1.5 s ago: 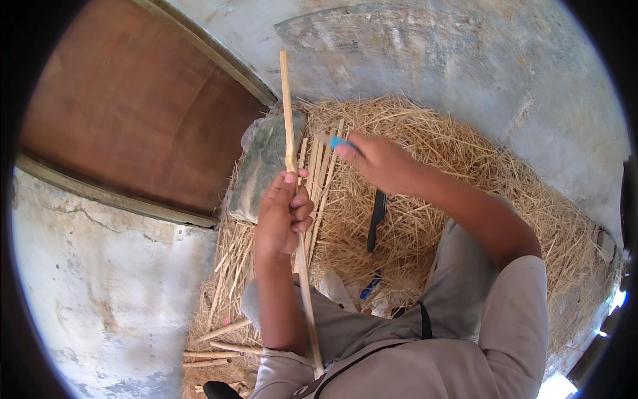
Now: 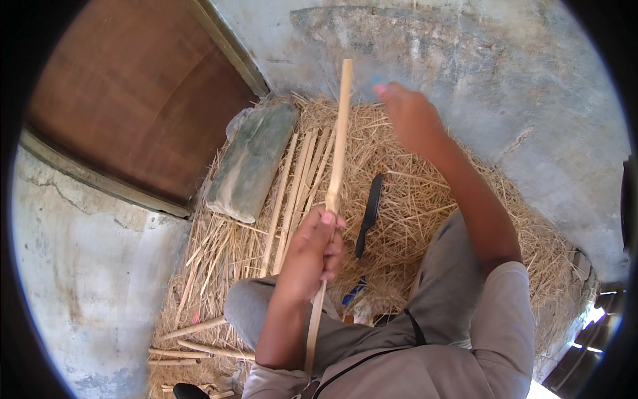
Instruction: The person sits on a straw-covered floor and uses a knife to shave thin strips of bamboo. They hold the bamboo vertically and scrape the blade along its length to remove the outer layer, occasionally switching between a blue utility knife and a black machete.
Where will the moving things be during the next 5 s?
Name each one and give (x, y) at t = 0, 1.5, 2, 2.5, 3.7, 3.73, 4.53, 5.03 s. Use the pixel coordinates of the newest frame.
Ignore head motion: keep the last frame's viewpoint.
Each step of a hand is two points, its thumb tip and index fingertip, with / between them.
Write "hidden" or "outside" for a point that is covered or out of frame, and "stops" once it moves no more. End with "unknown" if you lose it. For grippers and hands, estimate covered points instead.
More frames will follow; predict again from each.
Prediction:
blue utility knife: (380, 86) (456, 119) (579, 271) (496, 353) (544, 192) (551, 196) (489, 158) (547, 153)
thin shaved bamboo strip: (330, 209) (339, 229) (441, 197) hidden hidden hidden hidden hidden
long pale bamboo strip: hidden hidden hidden hidden (297, 188) (297, 188) (300, 192) (282, 183)
left hand: (326, 214)/(340, 225) (336, 239)/(329, 252) (374, 197)/(372, 179) (338, 190)/(334, 175) (293, 258)/(285, 252) (293, 258)/(286, 253) (293, 253)/(284, 253) (269, 220)/(266, 221)
right hand: (382, 86)/(392, 102) (450, 103)/(441, 128) (588, 248)/(581, 249) (512, 345)/(507, 345) (536, 176)/(526, 169) (547, 177)/(539, 167) (492, 168)/(490, 150) (534, 141)/(522, 132)

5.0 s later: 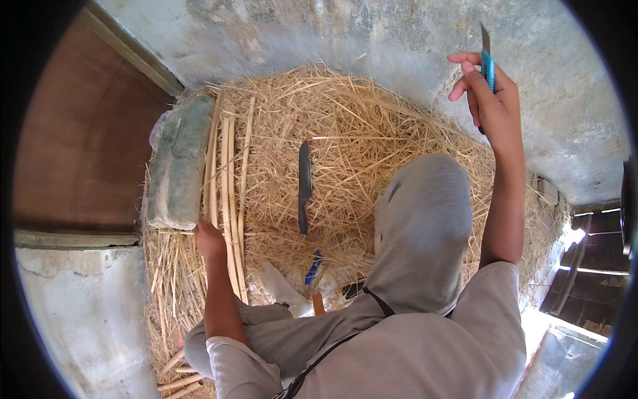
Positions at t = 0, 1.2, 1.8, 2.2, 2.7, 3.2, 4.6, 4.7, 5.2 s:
blue utility knife: (487, 76) (301, 98) (317, 107) (328, 104) (366, 85) (358, 81) (329, 86) (319, 91) (294, 104)
long pale bamboo strip: (211, 180) (284, 114) (306, 129) (240, 145) (212, 190) (202, 159) (202, 159) (202, 159) hidden
wide flat bamboo strip: (243, 185) (243, 185) (243, 185) (243, 185) (243, 185) (225, 178) (196, 169) (188, 166) (177, 152)
left hand: (208, 222)/(205, 223) (227, 184)/(219, 191) (323, 198)/(337, 209) (261, 189)/(276, 203) (217, 245)/(207, 248) (253, 241)/(242, 233) (208, 174)/(227, 178) (198, 171)/(215, 179) (182, 152)/(188, 137)
right hand: (468, 65)/(451, 58) (269, 90)/(256, 96) (291, 117)/(273, 120) (302, 98)/(297, 112) (343, 81)/(339, 95) (339, 81)/(337, 94) (314, 94)/(316, 104) (301, 98)/(308, 109) (271, 112)/(275, 122)

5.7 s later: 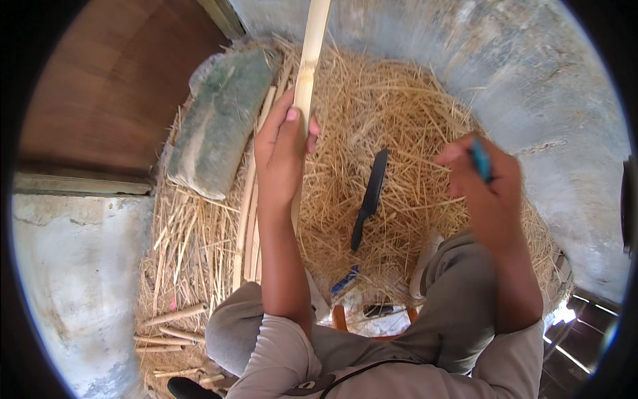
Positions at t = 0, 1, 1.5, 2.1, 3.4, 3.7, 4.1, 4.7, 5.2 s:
blue utility knife: (480, 160) (550, 217) (548, 210) (487, 166) (452, 140) (458, 195) (441, 200) (454, 198) (396, 244)
wide flat bamboo strip: (301, 110) (400, 17) (435, 328) (407, 312) (449, 310) (409, 298) (360, 318) (380, 314) (359, 344)
right hand: (453, 152)/(447, 165) (537, 208)/(512, 205) (575, 188)/(529, 178) (446, 181)/(449, 173) (449, 136)/(450, 122) (450, 193)/(459, 196) (430, 202)/(439, 202) (413, 192)/(412, 184) (388, 246)/(398, 233)

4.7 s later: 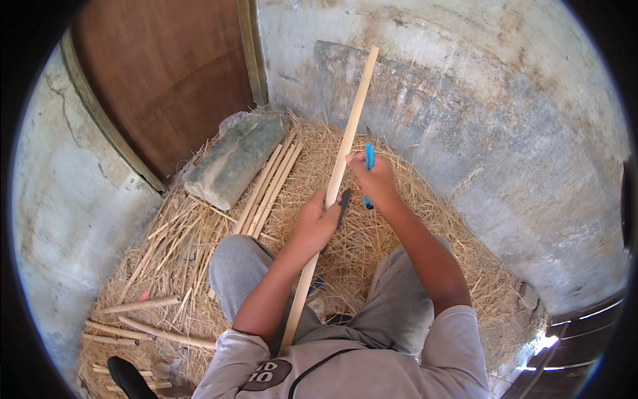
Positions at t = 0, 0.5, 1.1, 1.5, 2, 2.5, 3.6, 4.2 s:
blue utility knife: (370, 167) (343, 188) (341, 168) (381, 128) (404, 140) (366, 146) (409, 137) (431, 145)
wide flat bamboo strip: (332, 195) (321, 193) (320, 188) (346, 198) (335, 165) (328, 199) (355, 201) (364, 210)
left hand: (335, 206)/(337, 202) (317, 191)/(326, 192) (322, 187)/(326, 202) (344, 204)/(345, 220) (341, 161)/(340, 182) (326, 208)/(324, 229) (330, 239)/(323, 260) (329, 257)/(319, 277)
right hand: (349, 160)/(350, 162) (339, 186)/(344, 182) (346, 157)/(352, 165) (380, 129)/(384, 139) (397, 137)/(396, 139) (364, 145)/(367, 140) (407, 138)/(408, 140) (430, 146)/(430, 152)

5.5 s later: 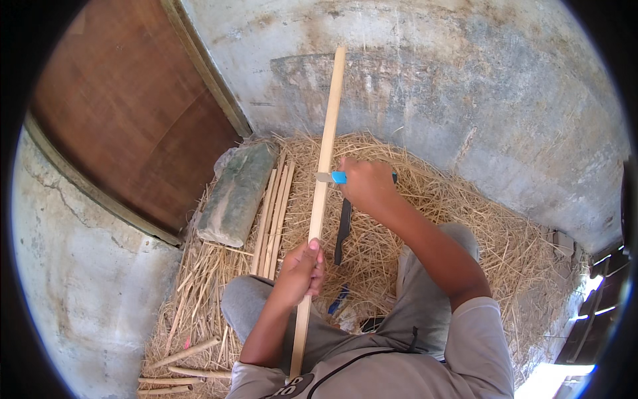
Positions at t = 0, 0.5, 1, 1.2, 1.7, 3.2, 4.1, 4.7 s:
blue utility knife: (342, 178) (364, 133) (395, 110) (406, 106) (429, 114) (345, 170) (378, 112) (399, 129)
wide flat bamboo strip: (318, 209) (335, 210) (352, 214) (358, 213) (352, 207) (325, 216) (348, 218) (336, 222)
left hand: (313, 240)/(319, 260) (327, 247)/(329, 267) (336, 264)/(337, 285) (341, 269)/(339, 289) (327, 268)/(331, 290) (330, 266)/(323, 285) (344, 285)/(334, 297) (337, 270)/(329, 277)
right hand: (344, 170)/(349, 172) (366, 138)/(369, 143) (396, 114)/(399, 119) (407, 111)/(409, 117) (416, 113)/(419, 119) (355, 177)/(354, 169) (383, 120)/(388, 124) (391, 131)/(394, 138)

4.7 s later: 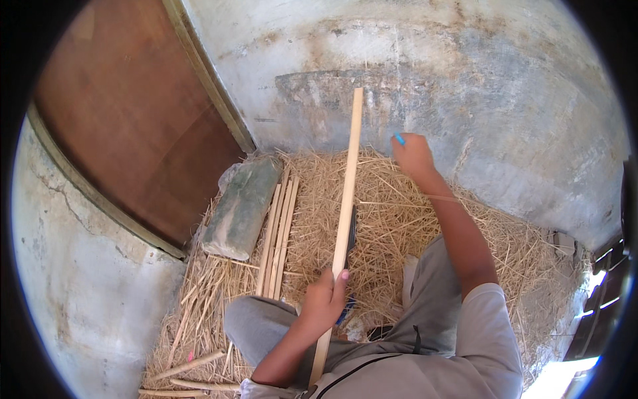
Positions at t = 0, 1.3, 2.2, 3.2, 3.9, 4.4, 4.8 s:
blue utility knife: (400, 140) (401, 135) (430, 145) (383, 182) (390, 174) (400, 162) (399, 158)
wide flat bamboo strip: (344, 229) (370, 222) (370, 236) (355, 237) (359, 243) stops
left hand: (346, 274)/(338, 283) (367, 287)/(355, 295) (365, 275)/(365, 278) (346, 284)/(339, 289) (349, 284)/(342, 288) (351, 283)/(345, 288) (349, 287)/(340, 295)
right hand: (392, 142)/(396, 149) (401, 133)/(404, 137) (425, 146)/(430, 155) (392, 188)/(398, 192) (395, 183)/(399, 188) (403, 175)/(407, 180) (404, 168)/(409, 174)

